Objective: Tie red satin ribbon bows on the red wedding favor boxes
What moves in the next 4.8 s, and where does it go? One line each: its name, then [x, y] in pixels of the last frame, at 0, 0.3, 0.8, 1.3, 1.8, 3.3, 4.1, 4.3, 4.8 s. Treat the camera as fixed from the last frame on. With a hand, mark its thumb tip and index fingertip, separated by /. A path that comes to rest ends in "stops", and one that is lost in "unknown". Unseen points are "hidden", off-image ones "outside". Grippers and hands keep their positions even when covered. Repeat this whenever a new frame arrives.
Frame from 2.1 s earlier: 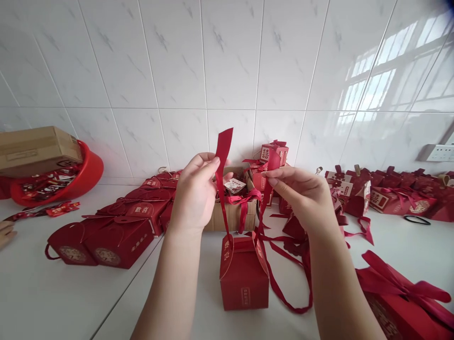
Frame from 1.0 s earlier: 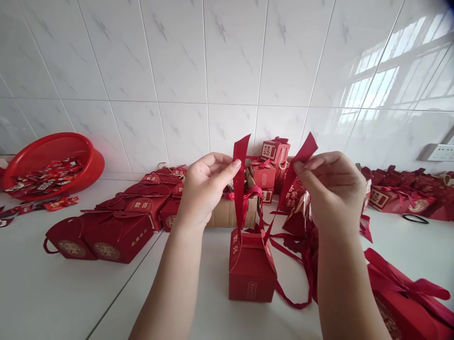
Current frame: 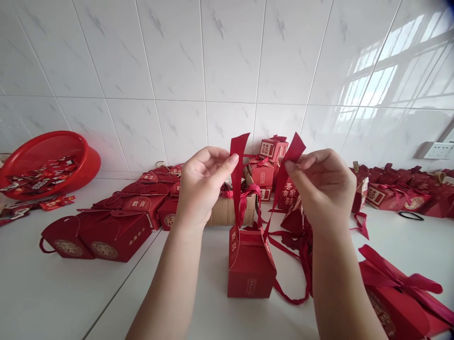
red cube favor box: [250, 268] [247, 272] [248, 274] [248, 274] [248, 274] [248, 289] [250, 280] [249, 280] [247, 276]
red satin ribbon: [237, 186] [238, 187] [265, 173] [262, 171] [258, 186] [243, 218] [247, 247] [247, 251] [243, 244]
left hand: [240, 158]/[233, 159] [244, 160]/[239, 160] [266, 177]/[257, 171] [264, 176]/[257, 177] [260, 179]/[258, 191] [194, 196]/[198, 187] [162, 255]/[173, 244] [208, 249]/[208, 238] [236, 242]/[234, 227]
right hand: [289, 167]/[301, 171] [285, 166]/[296, 152] [266, 176]/[258, 172] [268, 170]/[258, 167] [266, 182]/[258, 187] [300, 218]/[294, 224] [339, 260]/[327, 248] [295, 253]/[285, 243] [252, 239]/[246, 234]

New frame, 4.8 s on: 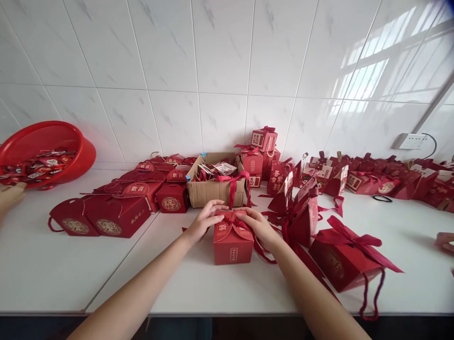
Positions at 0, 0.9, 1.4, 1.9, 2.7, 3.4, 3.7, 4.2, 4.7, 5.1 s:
red cube favor box: [233, 241] [234, 241] [234, 244] [233, 240] [233, 239] [233, 239] [238, 240] [241, 242] stops
red satin ribbon: [231, 217] [232, 223] [232, 225] [232, 222] [231, 221] [233, 221] [239, 222] [244, 221] [245, 221] [246, 217]
left hand: [225, 215]/[224, 205] [220, 210]/[216, 216] [217, 217]/[210, 229] [224, 222]/[221, 221] [221, 224]/[201, 233] [220, 222]/[200, 226] [225, 225]/[205, 230] [227, 227]/[207, 231] stops
right hand: [238, 213]/[233, 210] [249, 207]/[252, 219] [244, 212]/[250, 228] [240, 217]/[252, 227] [243, 217]/[261, 228] [255, 217]/[264, 229] [251, 218]/[247, 219] [256, 210]/[250, 211] [249, 215]/[248, 213] [249, 214]/[247, 213]

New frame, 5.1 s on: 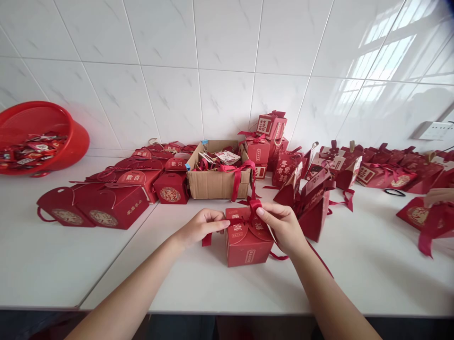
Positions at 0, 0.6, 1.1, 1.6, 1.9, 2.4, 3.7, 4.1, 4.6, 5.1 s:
red cube favor box: [248, 240] [248, 242] [250, 245] [257, 247] [253, 249] [252, 249] [247, 239] [235, 235] [226, 234] [222, 233]
red satin ribbon: [252, 213] [246, 219] [243, 210] [248, 210] [252, 208] [250, 210] [247, 208] [244, 207] [232, 206] [223, 209]
left hand: [231, 223]/[209, 228] [228, 221]/[213, 230] [260, 204]/[247, 200] [244, 205]/[238, 204] [257, 197]/[260, 200] [249, 210]/[241, 215] [242, 207]/[240, 202] [241, 209]/[237, 211] [230, 207]/[230, 208] [225, 202]/[228, 203]
right hand: [257, 210]/[253, 209] [253, 214]/[253, 217] [244, 218]/[244, 213] [254, 206]/[252, 205] [251, 216]/[246, 222] [253, 213]/[257, 207] [249, 209]/[250, 224] [250, 208]/[244, 223] [248, 221]/[245, 215] [231, 208]/[228, 205]

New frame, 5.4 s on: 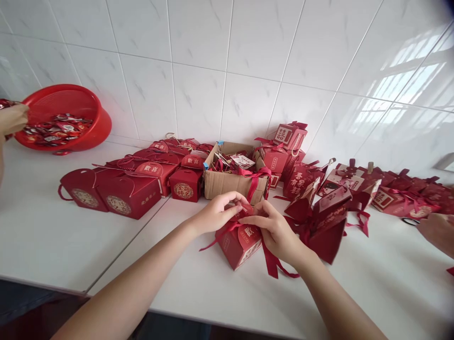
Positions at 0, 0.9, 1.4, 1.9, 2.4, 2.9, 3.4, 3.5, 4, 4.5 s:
red satin ribbon: [238, 224] [239, 227] [239, 228] [241, 227] [245, 226] [250, 224] [253, 223] stops
left hand: [244, 206]/[248, 208] [240, 218]/[241, 219] [249, 215]/[238, 219] [248, 214]/[234, 218] [254, 218]/[231, 216] [257, 226]/[242, 221] stops
right hand: [259, 223]/[238, 223] [262, 226]/[237, 229] [261, 228]/[237, 231] [263, 227]/[238, 231] [261, 223]/[252, 229] [266, 216]/[267, 215] [266, 211]/[262, 217] [264, 212]/[262, 218] [263, 218]/[261, 214] [262, 217]/[260, 218]

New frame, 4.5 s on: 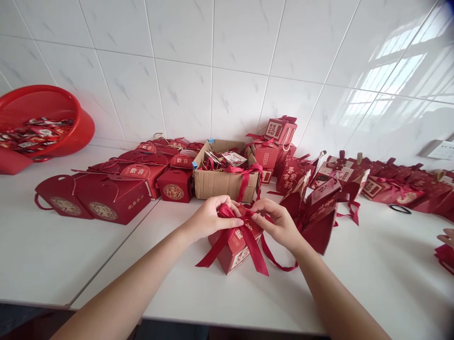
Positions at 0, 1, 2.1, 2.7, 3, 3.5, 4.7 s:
red cube favor box: [234, 244] [232, 244] [235, 248] [236, 249] [237, 251] [238, 251] [243, 251]
left hand: [245, 224]/[235, 217] [246, 223]/[234, 217] [247, 226]/[234, 221] [249, 222]/[238, 219] [250, 227]/[239, 221] [251, 230]/[238, 224] [245, 207]/[250, 221]
right hand: [252, 214]/[250, 215] [248, 217]/[242, 206] [254, 205]/[247, 202] [255, 206]/[245, 209] [254, 205]/[245, 206] [254, 205]/[248, 204] [263, 197]/[253, 203]

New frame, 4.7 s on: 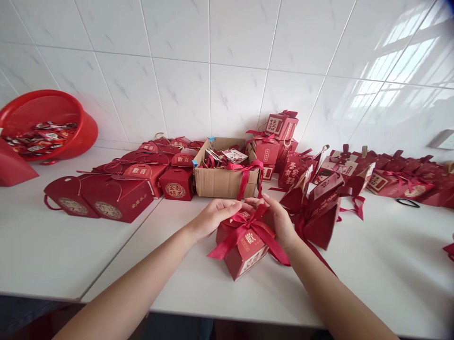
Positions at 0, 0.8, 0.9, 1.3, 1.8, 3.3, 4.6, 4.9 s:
red cube favor box: [243, 247] [240, 250] [240, 251] [240, 251] [242, 249] [275, 183] stops
red satin ribbon: [248, 224] [239, 229] [239, 229] [240, 229] [246, 227] [279, 172] stops
red favor box with cord handle: [177, 183] [177, 183] [177, 183] [177, 183] [177, 183] [177, 183] [176, 180] [162, 159]
left hand: [244, 204]/[250, 218] [238, 198]/[246, 215] [241, 202]/[248, 212] [244, 211]/[232, 220] [242, 206]/[244, 213] [230, 193]/[233, 196] [191, 189]/[167, 173] [187, 175]/[145, 162]
right hand: [263, 194]/[253, 200] [243, 227]/[244, 228] [243, 228]/[245, 228] [242, 229]/[243, 231] [253, 214]/[246, 208] [285, 194]/[317, 179] [274, 205]/[278, 194] [270, 206]/[271, 199]

